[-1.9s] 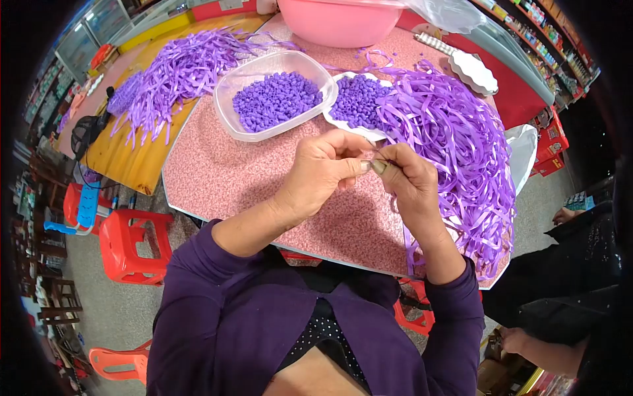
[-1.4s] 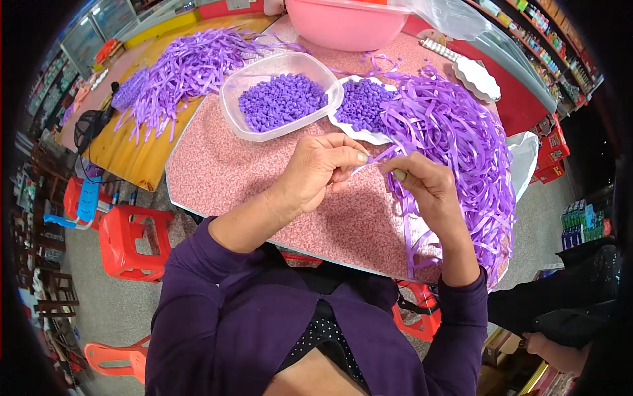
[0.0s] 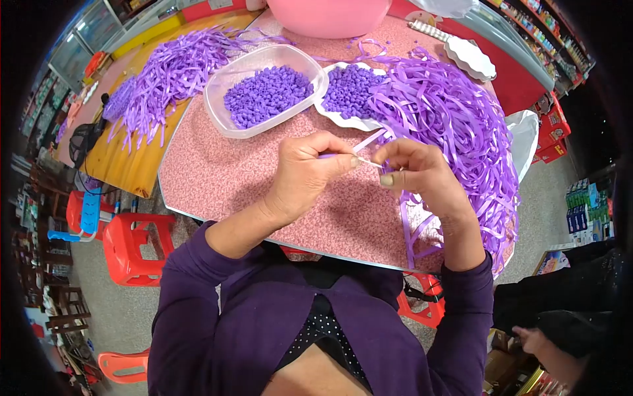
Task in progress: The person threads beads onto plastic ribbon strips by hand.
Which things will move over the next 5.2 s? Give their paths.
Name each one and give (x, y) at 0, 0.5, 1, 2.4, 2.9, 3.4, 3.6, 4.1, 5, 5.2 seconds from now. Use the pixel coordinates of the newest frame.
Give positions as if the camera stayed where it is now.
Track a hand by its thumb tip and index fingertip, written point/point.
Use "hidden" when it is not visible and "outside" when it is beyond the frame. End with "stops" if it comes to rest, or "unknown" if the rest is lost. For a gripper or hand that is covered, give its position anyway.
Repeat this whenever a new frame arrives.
purple ribbon strip: (364, 145) (357, 145) (356, 149) (360, 148) (341, 171) (350, 174) (353, 175) (366, 157) (348, 146) (346, 147)
thin metal threading needle: (376, 165) (366, 161) (365, 177) (366, 175) (367, 159) hidden hidden hidden (360, 137) (355, 135)
small purple bead: hidden (358, 161) hidden (368, 175) (379, 158) (389, 157) (398, 153) (388, 150) (370, 145) (367, 142)
left hand: (353, 161)/(351, 158) (344, 162)/(342, 162) (354, 188)/(357, 173) (344, 161)/(350, 155) (325, 116)/(352, 115) (374, 123)/(388, 116) (346, 110)/(374, 119) (345, 136)/(348, 138) (341, 127)/(343, 127) (336, 124)/(338, 128)
right hand: (383, 173)/(380, 169) (386, 163)/(379, 153) (369, 181)/(371, 186) (376, 181)/(373, 178) (360, 175)/(362, 153) (367, 166)/(366, 143) (376, 163)/(375, 150) (379, 139)/(377, 137) (378, 155)/(379, 142) (384, 149)/(377, 134)

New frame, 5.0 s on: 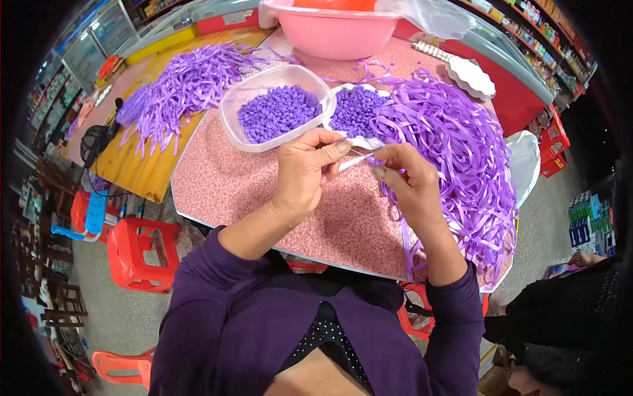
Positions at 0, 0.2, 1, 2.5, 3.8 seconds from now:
purple ribbon strip: (352, 162) (351, 163) (350, 164) (351, 163) (368, 163)
thin metal threading needle: (364, 154) (359, 152) (355, 163) (363, 170) hidden
small purple bead: (373, 161) (370, 159) (352, 159) (361, 168) hidden
left hand: (347, 144)/(349, 145) (342, 142)/(344, 146) (340, 153)/(348, 153) (339, 163)/(342, 164) (360, 166)/(370, 179)
right hand: (380, 171)/(381, 159) (385, 165)/(379, 151) (364, 179)/(357, 169) (379, 180)/(367, 159) (391, 188)/(372, 175)

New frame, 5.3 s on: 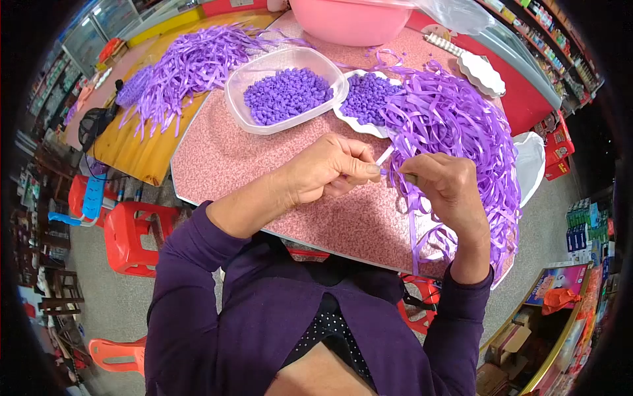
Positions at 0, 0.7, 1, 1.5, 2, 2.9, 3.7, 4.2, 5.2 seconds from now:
purple ribbon strip: (384, 157) (372, 153) (377, 148) (365, 150) (387, 136) (381, 50) (434, 120) (413, 115) (315, 29)
thin metal threading needle: (394, 173) (397, 173) (395, 175) (401, 176) (429, 155) (475, 120) (447, 130) hidden hidden
left hand: (376, 171)/(369, 176) (360, 164)/(366, 170) (381, 176)/(386, 167) (355, 177)/(354, 179) (389, 125)/(392, 130) (359, 36)/(367, 37) (425, 121)/(424, 117) (414, 111)/(415, 111) outside
right hand: (417, 177)/(412, 169) (424, 177)/(414, 169) (420, 181)/(409, 172) (427, 181)/(418, 173) (473, 151)/(467, 135) (482, 124)/(478, 121) (455, 136)/(452, 137) (493, 182)/(480, 161) (451, 117)/(453, 132)

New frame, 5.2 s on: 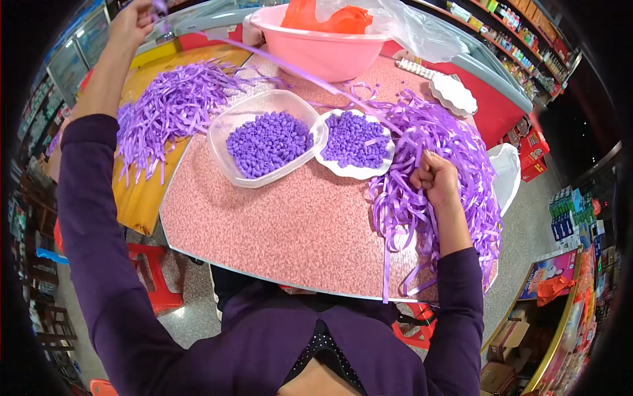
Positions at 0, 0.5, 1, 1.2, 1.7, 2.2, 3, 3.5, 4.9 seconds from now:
purple ribbon strip: (292, 69) (254, 78) (267, 80) (267, 80) hidden hidden hidden hidden hidden
thin metal threading needle: hidden hidden hidden (411, 175) (419, 181) (395, 181) (437, 158) (428, 162) (418, 169)
left hand: outside/(140, 7) (158, 67)/(157, 71) (295, 174)/(293, 158) (322, 164)/(320, 153) (359, 151)/(360, 149) (372, 162)/(373, 160) (365, 182)/(367, 177) (375, 163)/(370, 162) (369, 159)/(368, 158)
right hand: (427, 151)/(429, 165) (431, 144)/(429, 145) (412, 178)/(410, 173) (421, 181)/(415, 177) (427, 183)/(423, 184) (407, 188)/(401, 183) (447, 164)/(439, 160) (440, 166)/(432, 165) (429, 172)/(421, 172)

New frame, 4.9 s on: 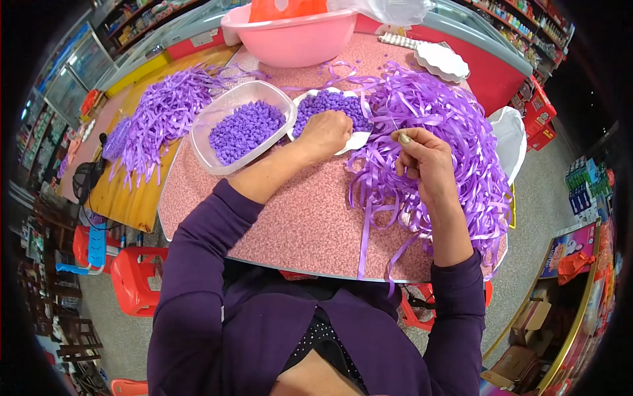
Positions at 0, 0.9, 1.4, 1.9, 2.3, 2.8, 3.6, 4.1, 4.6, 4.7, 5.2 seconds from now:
thin metal threading needle: (390, 134) (362, 145) (357, 146) (353, 151) (355, 149) (353, 149) (353, 148) (353, 149) (339, 154) (329, 154) (311, 161)
small purple bead: hidden hidden hidden hidden (336, 132) (340, 137) (341, 140) (347, 147) hidden hidden hidden
left hand: (345, 133)/(346, 133) (350, 129)/(355, 133) (348, 143)/(353, 148) (347, 151)/(351, 158) (328, 130)/(337, 128) (326, 131)/(330, 123) (339, 145)/(344, 139) (345, 152)/(349, 145) (232, 142)/(232, 136) (235, 147)/(234, 143) (238, 135)/(236, 131)
right hand: (403, 135)/(394, 137) (360, 150)/(367, 141) (358, 158)/(361, 152) (355, 164)/(358, 161) (368, 153)/(366, 150) (365, 156)/(363, 152) (364, 153)/(360, 148) (360, 158)/(359, 153) (348, 159)/(345, 158) (336, 161)/(334, 161) (324, 169)/(320, 167)

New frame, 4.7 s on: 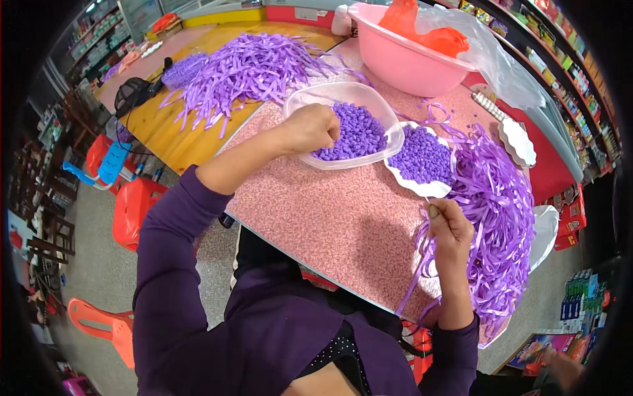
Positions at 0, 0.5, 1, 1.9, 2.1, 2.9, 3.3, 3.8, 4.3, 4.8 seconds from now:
purple ribbon strip: (415, 277) (415, 277) (415, 277) (415, 277) (415, 277) (415, 277) (415, 277) (416, 270) (415, 267) (405, 264)
thin metal threading needle: (427, 199) (409, 197) (413, 197) (429, 201) (431, 203) (444, 208) (453, 197) (440, 199) (436, 200) (430, 203)
small purple bead: hidden hidden (402, 172) (419, 182) (420, 184) hidden hidden hidden hidden hidden
left hand: (332, 143)/(331, 138) (340, 133)/(339, 128) (394, 168)/(400, 169) (408, 178)/(422, 175) (411, 180)/(422, 178) (426, 216)/(431, 208) (410, 232)/(419, 233) (386, 315)/(409, 312) (386, 309)/(414, 299) (380, 311)/(389, 303)
right hand: (432, 208)/(428, 206) (417, 210)/(414, 205) (425, 214)/(425, 209) (438, 213)/(439, 209) (438, 216)/(440, 209) (444, 213)/(447, 203) (463, 200)/(453, 202) (442, 206)/(436, 207) (441, 204)/(432, 204) (433, 208)/(427, 211)

